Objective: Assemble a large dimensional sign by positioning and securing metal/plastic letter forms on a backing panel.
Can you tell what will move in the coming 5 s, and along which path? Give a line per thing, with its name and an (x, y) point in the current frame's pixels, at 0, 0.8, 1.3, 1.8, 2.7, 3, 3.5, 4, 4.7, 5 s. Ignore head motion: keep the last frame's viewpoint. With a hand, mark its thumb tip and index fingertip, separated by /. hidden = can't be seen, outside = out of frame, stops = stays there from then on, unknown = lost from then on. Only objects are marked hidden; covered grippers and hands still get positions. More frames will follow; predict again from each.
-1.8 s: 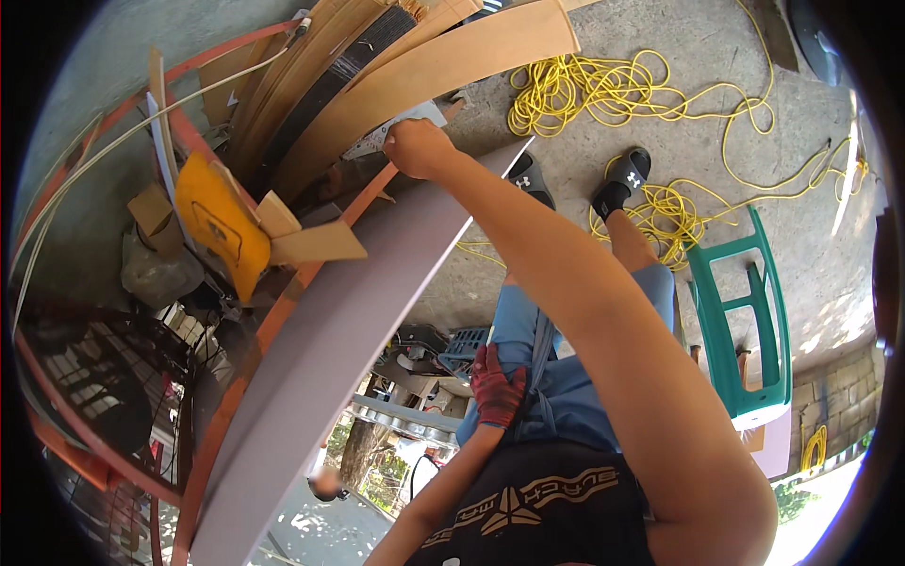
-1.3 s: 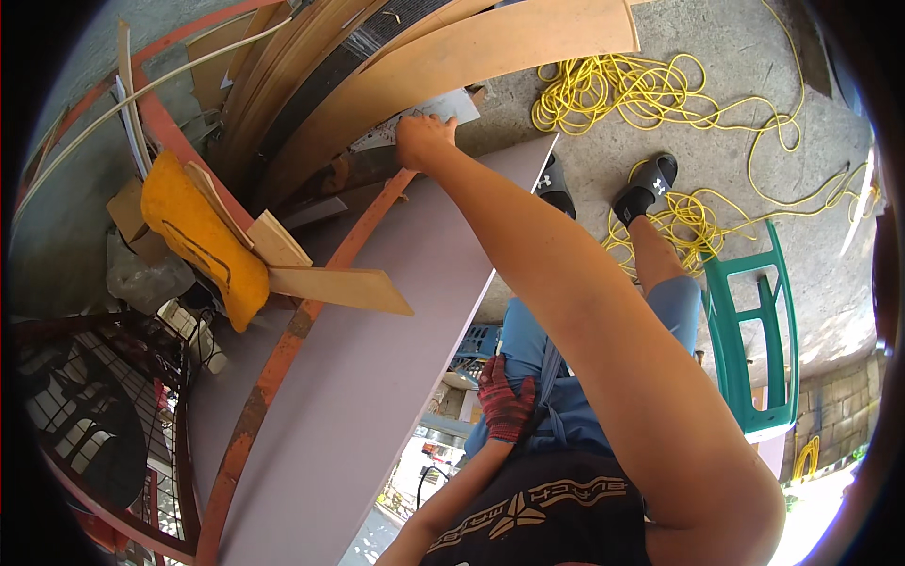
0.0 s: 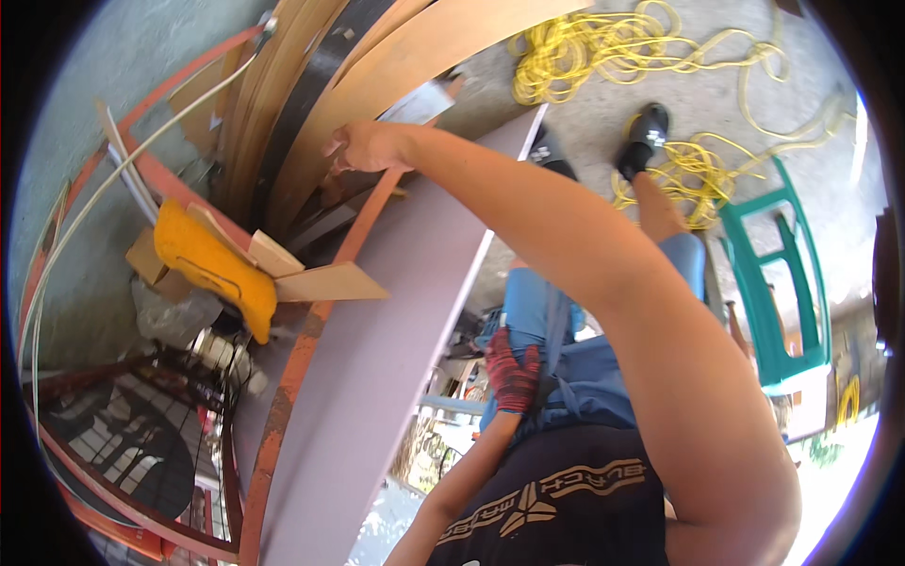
left hand: (531, 348)/(504, 329) (536, 246)/(535, 221) (575, 195)/(563, 187) (592, 224)/(592, 208) (629, 328)/(631, 309) (625, 354)/(625, 338) (593, 365)/(597, 349) (571, 379)/(572, 365) (600, 380)/(602, 366) (588, 382)/(589, 367)
right hand: (346, 168)/(331, 158) (710, 330)/(709, 315) (544, 363)/(546, 353) (517, 377)/(521, 368) (468, 363)/(470, 354) (465, 368)/(467, 359) (446, 366)/(451, 360) (435, 369)/(440, 363) (467, 395)/(472, 388) (470, 395)/(475, 389)

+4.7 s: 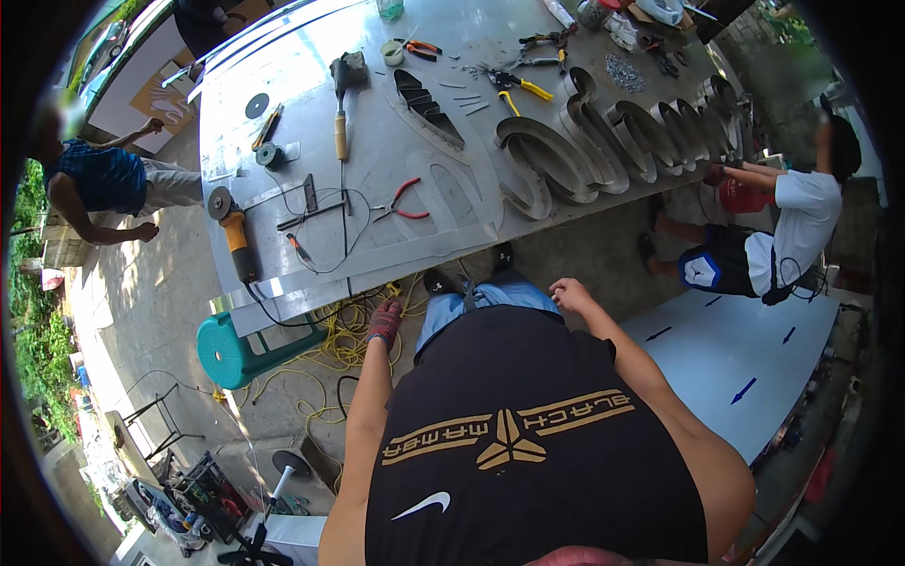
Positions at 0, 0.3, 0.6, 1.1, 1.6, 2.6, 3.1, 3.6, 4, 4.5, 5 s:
left hand: (399, 301)/(399, 301) (411, 307)/(412, 309) (408, 290)/(409, 289) (411, 290)/(413, 292) (414, 285)/(412, 287) (448, 228)/(444, 205) (553, 223)/(562, 177) (431, 251)/(422, 236) (415, 314)/(412, 316) (409, 260)/(410, 261) (438, 265)/(436, 264)
right hand: (559, 292)/(551, 291) (563, 270)/(555, 269) (563, 270)/(555, 269) (593, 215)/(590, 206) (717, 50)/(714, 51) (582, 137)/(576, 126) (541, 225)/(537, 211) (531, 259)/(528, 246) (532, 260)/(528, 247) (540, 255)/(538, 244) (574, 266)/(570, 256)

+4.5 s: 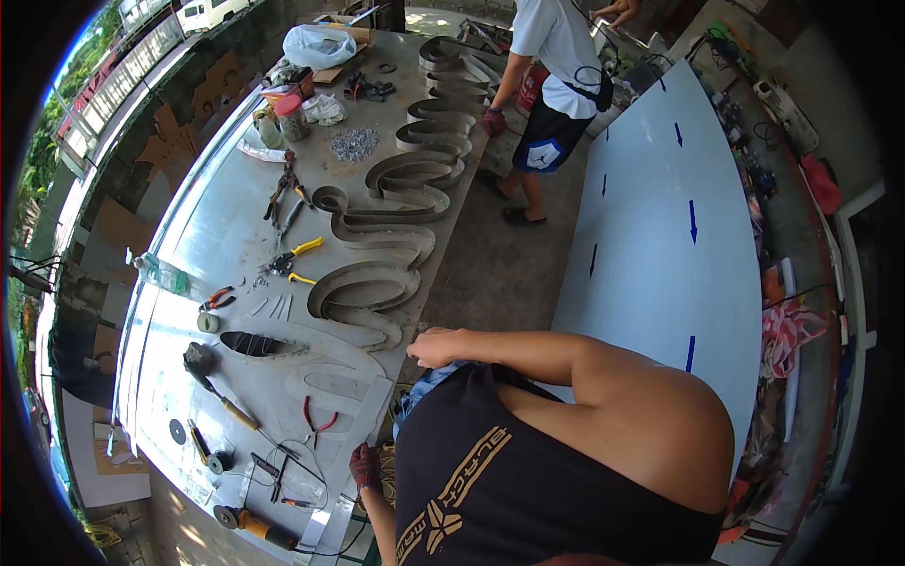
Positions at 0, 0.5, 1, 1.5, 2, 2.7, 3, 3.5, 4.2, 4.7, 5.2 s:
thin black wire: (325, 490) (325, 490) (325, 490) (325, 490) (325, 490) (318, 467) (289, 471) (256, 483) (280, 461) (292, 441) hidden
red and black knit work glove: hidden hidden hidden hidden hidden hidden hidden hidden hidden (296, 469) (318, 475)
left hand: (363, 445)/(366, 442) (380, 433)/(380, 432) (369, 443)/(363, 441) (340, 458)/(334, 453) (326, 447)/(324, 445) (335, 479)/(330, 481) (315, 478)/(312, 478) (277, 472)/(266, 462) (258, 487)/(251, 481) (280, 467)/(286, 446) (299, 473)/(300, 446)
right hand: (423, 367)/(415, 358) (453, 344)/(445, 338) (435, 350)/(431, 344) (420, 391)/(416, 385) (413, 372)/(410, 365) (391, 384)/(388, 376) (364, 402)/(358, 395) (337, 442)/(326, 435) (320, 427)/(327, 430) (309, 448)/(307, 442) (324, 451)/(319, 442)

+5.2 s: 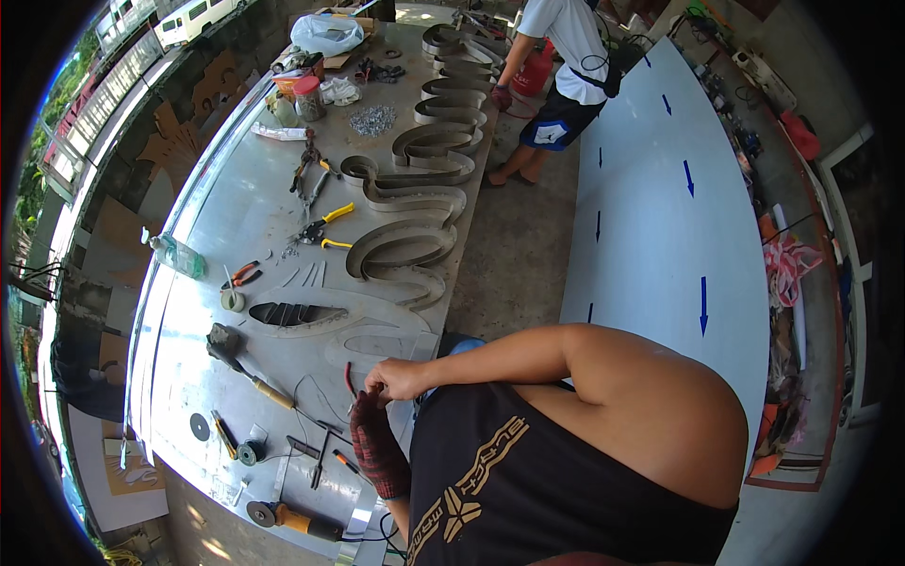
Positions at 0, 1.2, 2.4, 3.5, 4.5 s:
thin black wire: hidden hidden (367, 418) (370, 296) (383, 297)
red and black knit work glove: (373, 436) (403, 452) (385, 382) stops
left hand: (361, 428)/(358, 400) (395, 419)/(394, 395) (375, 441)/(349, 430) (367, 296)/(365, 297) (380, 302)/(379, 302)
right hand: (379, 408)/(373, 399) (399, 420)/(392, 411) (374, 375)/(371, 377) (385, 280)/(386, 279) (411, 304)/(400, 297)

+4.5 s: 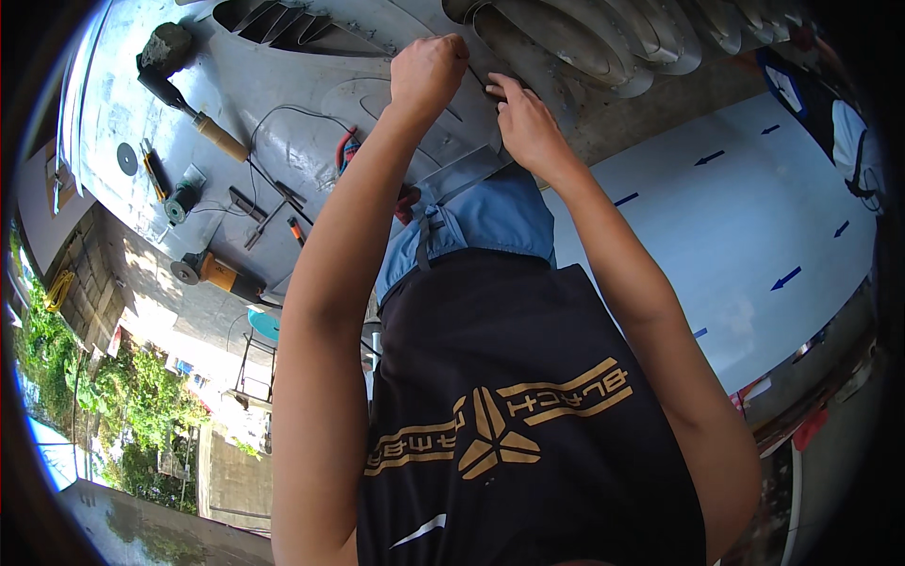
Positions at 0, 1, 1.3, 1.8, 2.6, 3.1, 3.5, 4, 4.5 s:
thin black wire: (477, 78) (481, 83) (483, 84) (481, 86) (460, 61) (456, 59) (455, 57) (431, 35) (420, 22)
left hand: (461, 58)/(459, 53) (476, 73)/(470, 64) (476, 74)/(471, 63) (474, 74)/(468, 63) (440, 36)/(427, 31) (425, 31)/(419, 24) (422, 30)/(413, 24) (422, 30)/(417, 23) (396, 7)/(389, 2)
right hand: (506, 104)/(497, 77) (511, 106)/(501, 73) (516, 110)/(505, 75) (513, 112)/(501, 76) (494, 110)/(486, 85) (490, 113)/(485, 86) (489, 114)/(486, 87) (438, 77)/(444, 41) (455, 88)/(451, 38)

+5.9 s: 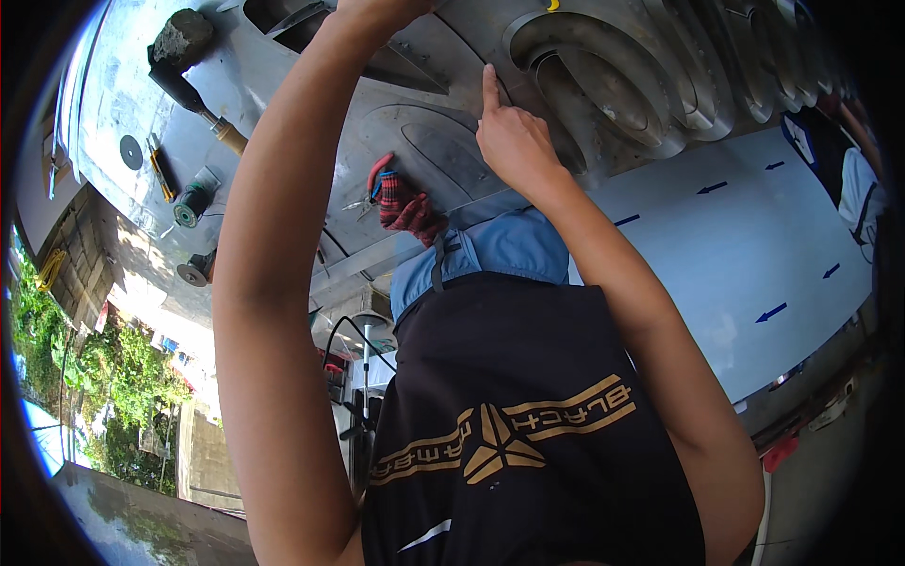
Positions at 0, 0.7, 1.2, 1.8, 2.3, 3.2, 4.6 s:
thin black wire: (464, 38) (465, 39) (464, 38) (464, 38) (466, 38) (392, 259) (390, 257)
left hand: (424, 1)/outside outside outside outside/(418, 1) (427, 1)/outside (349, 296)/(339, 298) (362, 285)/(357, 285)
right hand: (484, 124)/(497, 72) (495, 134)/(502, 73) (494, 134)/(502, 73) (490, 129)/(500, 70) (490, 124)/(506, 69) (455, 254)/(451, 219) (437, 234)/(429, 225)

